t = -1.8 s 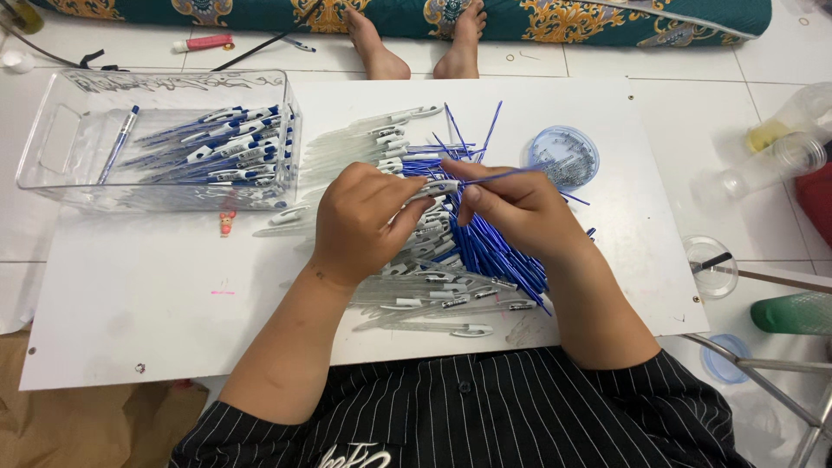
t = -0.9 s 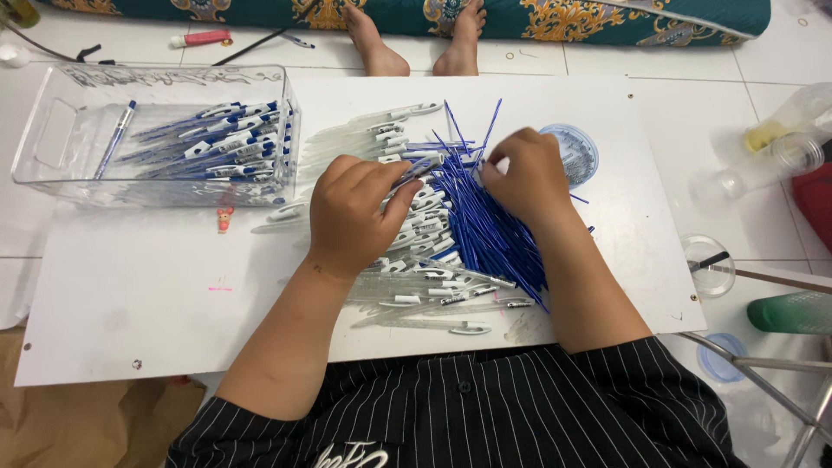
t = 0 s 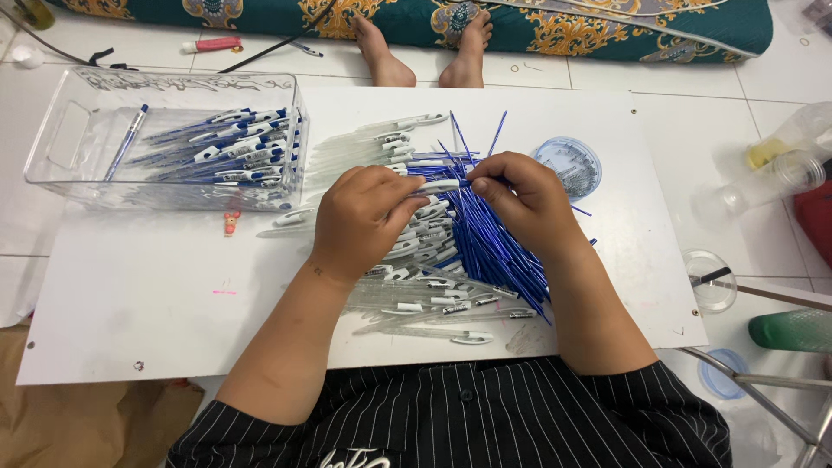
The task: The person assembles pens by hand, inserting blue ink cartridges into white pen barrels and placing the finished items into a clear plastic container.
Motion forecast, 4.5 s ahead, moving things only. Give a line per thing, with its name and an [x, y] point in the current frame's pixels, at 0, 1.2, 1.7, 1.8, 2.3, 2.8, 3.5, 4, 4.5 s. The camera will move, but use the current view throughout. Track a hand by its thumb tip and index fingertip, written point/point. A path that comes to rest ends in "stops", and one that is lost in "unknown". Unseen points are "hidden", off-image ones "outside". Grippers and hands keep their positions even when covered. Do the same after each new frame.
clear pen barrel with white clip: [419, 190] [420, 195] [366, 176] [297, 133] hidden hidden hidden hidden hidden
clear pen barrel with white clip: hidden hidden hidden hidden hidden [365, 232] [358, 242] [357, 238] [412, 207]
left hand: [420, 197]/[424, 179] [420, 202]/[426, 186] [385, 177]/[386, 164] [296, 145]/[298, 123] [338, 231]/[348, 215] [374, 255]/[376, 232] [364, 249]/[368, 245] [359, 244]/[361, 235] [428, 209]/[438, 197]
right hand: [478, 178]/[473, 175] [465, 174]/[466, 195] [536, 152]/[513, 158] [594, 138]/[586, 134] [602, 184]/[598, 183] [566, 169]/[565, 159] [572, 153]/[571, 150] [583, 157]/[580, 158] [534, 168]/[534, 168]

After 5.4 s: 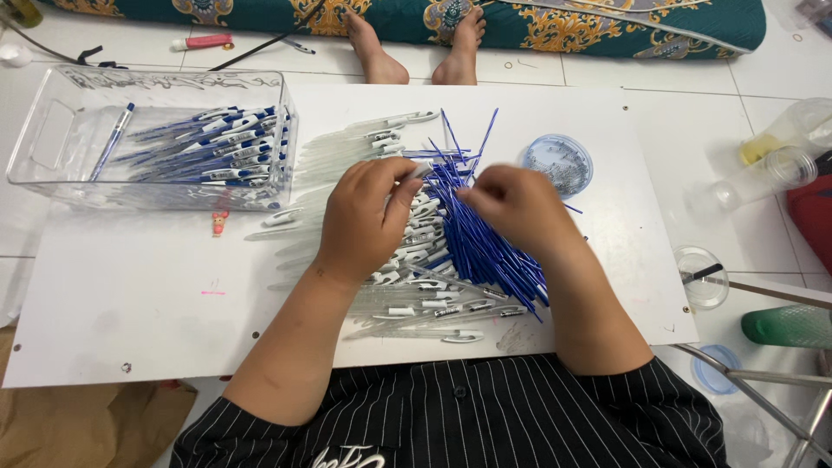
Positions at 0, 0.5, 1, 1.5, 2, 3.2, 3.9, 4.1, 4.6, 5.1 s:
clear pen barrel with white clip: [403, 179] [403, 181] [416, 195] [425, 206] [387, 170] [424, 204] [421, 200] [420, 201] [422, 210] [419, 202]
thin blue ink cartridge: hidden hidden [521, 202] [501, 167] hidden hidden hidden hidden hidden hidden
left hand: [419, 178]/[418, 170] [417, 179]/[416, 170] [433, 193]/[438, 184] [441, 203]/[447, 191] [400, 169]/[398, 156] [438, 200]/[452, 185] [434, 199]/[443, 183] [433, 197]/[444, 182] [437, 211]/[443, 199] [431, 203]/[440, 190]
right hand: [466, 193]/[470, 195] [464, 191]/[462, 189] [496, 195]/[486, 167] [472, 194]/[455, 182] [520, 189]/[523, 184] [467, 191]/[465, 181] [483, 176]/[476, 176] [475, 181]/[469, 178] [459, 190]/[457, 204] [475, 185]/[472, 180]

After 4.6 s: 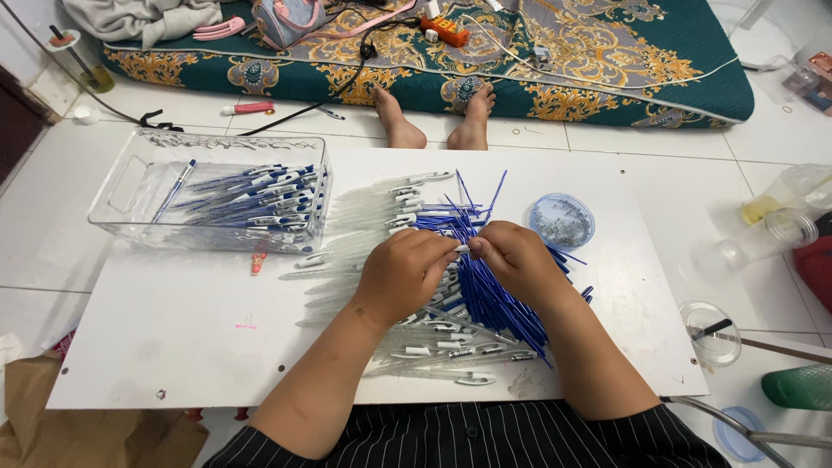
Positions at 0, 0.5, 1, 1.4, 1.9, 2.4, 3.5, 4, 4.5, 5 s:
clear pen barrel with white clip: [439, 252] [437, 245] [434, 244] [438, 267] [429, 244] [438, 250] [440, 250] [444, 235] stops
dark blue pen plunger: [477, 236] [476, 237] [495, 214] [471, 251] [464, 236] hidden [479, 244] [483, 228] hidden hidden
left hand: [453, 253]/[459, 243] [448, 246]/[456, 235] [449, 244]/[457, 230] [458, 272]/[465, 260] [451, 250]/[452, 225] [454, 257]/[461, 242] [446, 257]/[458, 241] [446, 242]/[457, 220] [448, 245]/[457, 221] [451, 248]/[462, 224]
right hand: [472, 236]/[470, 248] [487, 231]/[484, 227] [520, 209]/[516, 207] [471, 238]/[467, 235] [480, 234]/[467, 224] [473, 245]/[468, 238] [491, 243]/[480, 219] [492, 229]/[485, 226] [488, 222]/[482, 236] [489, 215]/[484, 253]

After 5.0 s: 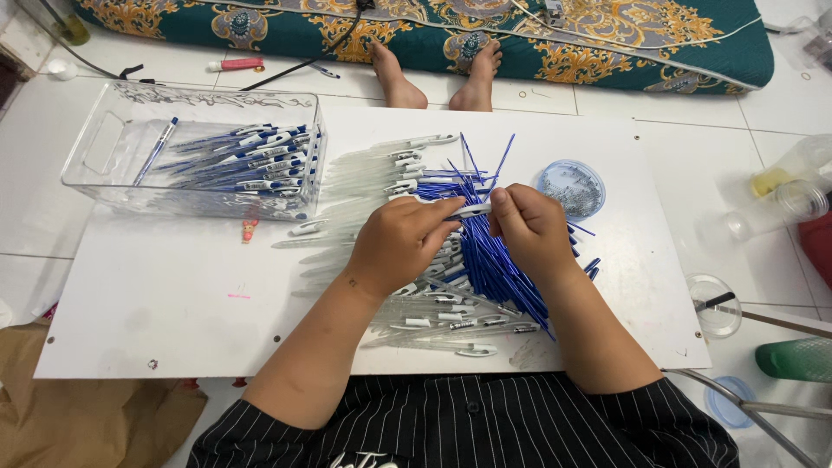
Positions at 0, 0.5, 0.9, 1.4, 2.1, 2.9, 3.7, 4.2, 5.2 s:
clear pen barrel with white clip: [451, 213] [452, 211] [386, 167] [318, 177] [239, 189] stops
clear pen barrel with white clip: hidden hidden hidden hidden [381, 214] [431, 187] [431, 188] [432, 190] [435, 196]
left hand: [453, 222]/[466, 196] [450, 222]/[463, 192] [389, 177]/[392, 157] [301, 171]/[307, 153] [388, 223]/[389, 215] [427, 194]/[430, 188] [424, 196]/[427, 189] [423, 195]/[428, 186] [429, 200]/[433, 193]
right hand: [495, 186]/[489, 227] [500, 186]/[493, 222] [614, 154]/[594, 185] [607, 173]/[607, 184] [571, 199]/[568, 186] [563, 196]/[561, 183] [566, 197]/[570, 185] [578, 196]/[570, 182] [564, 203]/[565, 195]

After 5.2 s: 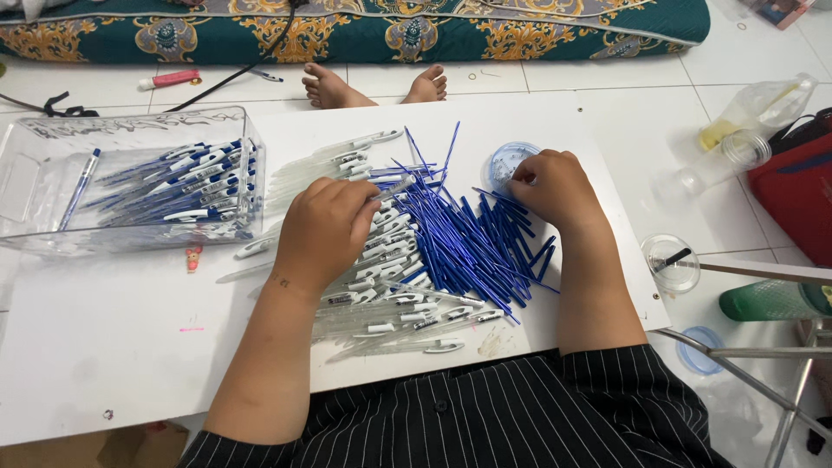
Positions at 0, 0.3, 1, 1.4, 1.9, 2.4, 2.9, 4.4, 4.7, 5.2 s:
clear pen barrel with white clip: [378, 196] [379, 198] [384, 197] [402, 202] [399, 209] [376, 183] [374, 185] [376, 178] [359, 176] [351, 174]
left hand: [373, 202]/[377, 194] [372, 204]/[375, 195] [379, 205]/[382, 194] [391, 208]/[396, 196] [392, 215]/[400, 205] [374, 190]/[377, 181] [370, 190]/[371, 180] [371, 191]/[378, 171] [361, 184]/[368, 163] [350, 181]/[354, 159]
right hand: [515, 184]/[515, 176] [515, 185]/[519, 174] [519, 171]/[517, 163] [451, 195]/[442, 191] [445, 208]/[443, 189] [454, 186]/[452, 172] [436, 185]/[428, 175] [485, 148]/[481, 114] [480, 155]/[481, 146] [393, 241]/[383, 229]

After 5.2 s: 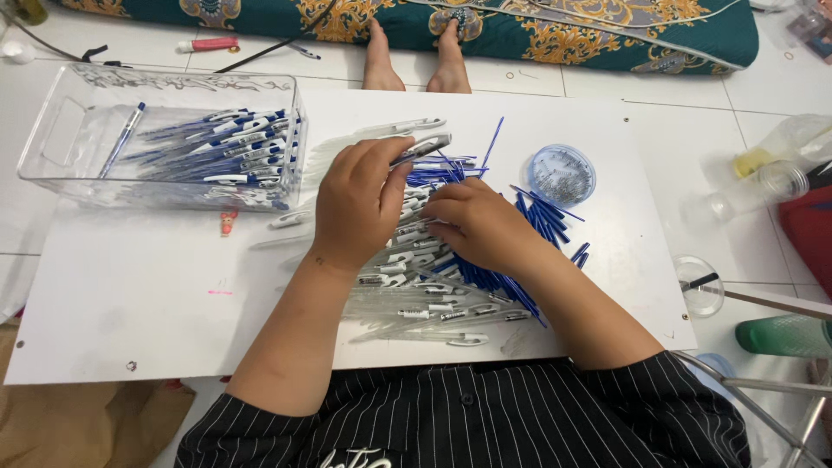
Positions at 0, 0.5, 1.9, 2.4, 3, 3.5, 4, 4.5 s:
clear pen barrel with white clip: [407, 153] [427, 164] [437, 175] [438, 183] [445, 192] [249, 120] hidden hidden
dark blue pen plunger: hidden hidden [508, 167] [499, 177] [491, 189] [308, 106] hidden hidden
left hand: [405, 161]/[412, 138] [416, 174]/[424, 158] [435, 184]/[443, 167] [437, 191]/[448, 171] [445, 199]/[453, 182] [255, 130]/[254, 108] [349, 185]/[363, 169] [371, 210]/[381, 199]
right hand: [431, 228]/[422, 215] [576, 217]/[574, 208] [536, 178]/[536, 164] [510, 180]/[512, 169] [497, 176]/[488, 196] [596, 143]/[591, 138] [597, 152]/[593, 144] [569, 179]/[568, 165]

